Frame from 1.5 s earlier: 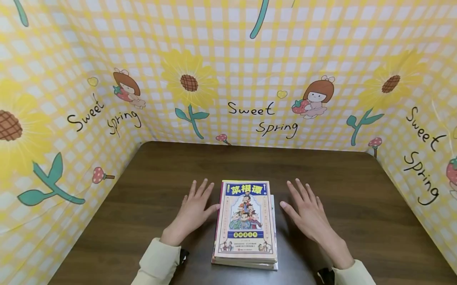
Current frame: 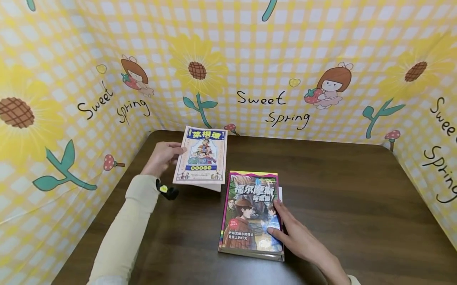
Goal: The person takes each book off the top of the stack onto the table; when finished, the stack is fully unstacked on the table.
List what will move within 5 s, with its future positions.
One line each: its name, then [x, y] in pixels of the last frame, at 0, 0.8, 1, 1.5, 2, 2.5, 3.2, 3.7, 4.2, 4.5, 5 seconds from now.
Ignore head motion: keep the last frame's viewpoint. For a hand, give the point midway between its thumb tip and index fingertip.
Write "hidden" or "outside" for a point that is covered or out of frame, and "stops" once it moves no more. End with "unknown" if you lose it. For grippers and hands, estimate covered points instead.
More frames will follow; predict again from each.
Sherlock Holmes book with forest cover: [251, 215] [251, 215] [251, 215] [251, 215] [251, 215] [248, 210] [231, 220] [234, 193] [243, 150] [242, 146] [241, 154]
left hand: [179, 147] [181, 144] [181, 146] [191, 147] [223, 211] [217, 211] [207, 214] [210, 194] [221, 150] [220, 146] [222, 153]

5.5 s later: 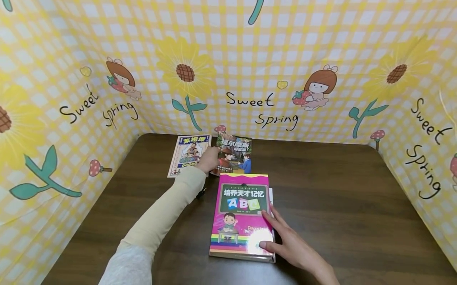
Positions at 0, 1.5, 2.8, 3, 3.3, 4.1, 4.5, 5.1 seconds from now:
magenta ABC book: [242, 215] [243, 212] [254, 218] [263, 213] [278, 181] [276, 158] [272, 160] [271, 161]
left hand: [212, 157] [214, 215] [218, 224] [218, 228] stops
right hand: [251, 223] [250, 222] [269, 222] [279, 215] [291, 182] [285, 159] [280, 163] [275, 172]

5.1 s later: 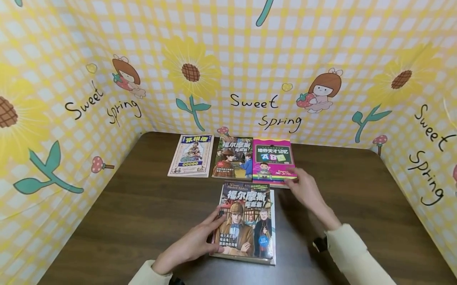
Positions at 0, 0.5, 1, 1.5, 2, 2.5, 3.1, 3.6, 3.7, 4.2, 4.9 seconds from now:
Sherlock Holmes book with two detectives: [243, 222] [243, 222] [248, 220] [260, 223] [294, 195] [319, 164] [317, 162] stops
right hand: [277, 174] [255, 215] [258, 221] [270, 219] [306, 194] [328, 162] [326, 158] [323, 164] [323, 165] [332, 157] [259, 211]

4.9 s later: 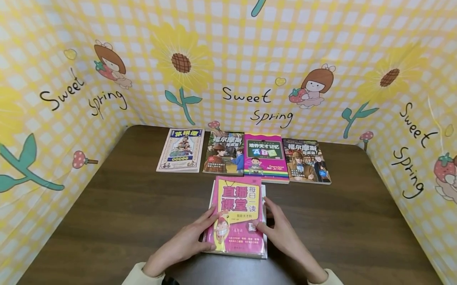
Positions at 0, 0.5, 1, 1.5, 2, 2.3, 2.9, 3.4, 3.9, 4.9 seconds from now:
pink and yellow book: [236, 215] [240, 214] [251, 219] [290, 204] [305, 219] stops
left hand: [212, 228] [213, 226] [210, 227] [210, 228] [210, 227] [209, 227] [209, 227] [210, 227] [210, 223] [210, 201]
right hand: [252, 207] [252, 210] [260, 210] [304, 205] [316, 216] [313, 219] [314, 221] [304, 213] [251, 221] [251, 223]

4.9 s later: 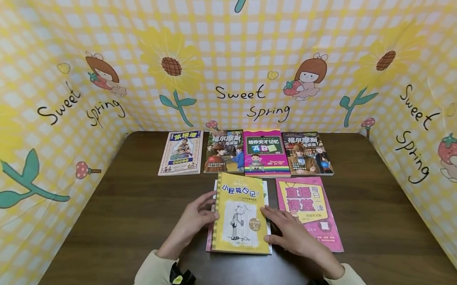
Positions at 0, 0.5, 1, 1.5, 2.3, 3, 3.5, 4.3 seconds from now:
yellow Wimpy Kid book: [241, 212] [217, 208] [184, 212] [180, 209] stops
left hand: [211, 201] [185, 200] [153, 202] [152, 205] [159, 210] [159, 210] [160, 210] [217, 246]

